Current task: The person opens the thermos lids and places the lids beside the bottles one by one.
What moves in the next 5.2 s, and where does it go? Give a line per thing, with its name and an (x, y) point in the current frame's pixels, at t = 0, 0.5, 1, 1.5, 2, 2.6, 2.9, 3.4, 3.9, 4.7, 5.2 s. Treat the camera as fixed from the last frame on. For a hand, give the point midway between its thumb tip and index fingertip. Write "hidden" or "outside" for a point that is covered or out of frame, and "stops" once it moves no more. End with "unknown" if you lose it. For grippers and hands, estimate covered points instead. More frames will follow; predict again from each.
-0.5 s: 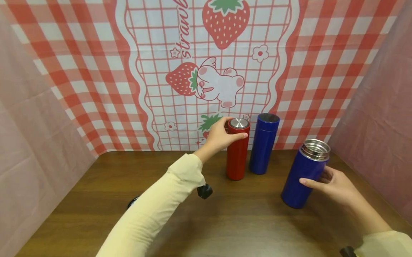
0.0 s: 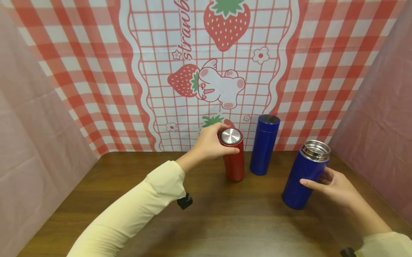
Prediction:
red thermos bottle: (234, 160) (217, 175) (203, 187) (201, 197) (201, 196) (208, 197) stops
red thermos lid with silver top: (231, 138) (219, 146) (204, 156) (202, 165) (203, 163) (209, 165) stops
left hand: (238, 139) (224, 147) (210, 157) (208, 165) (207, 164) (213, 165) (213, 166) (212, 162) (214, 161) (216, 164) (217, 164)
right hand: (310, 174) (310, 174) (312, 173) (312, 172) (335, 153) (277, 159) (240, 171) (219, 177) (210, 181) (212, 193) (211, 193)

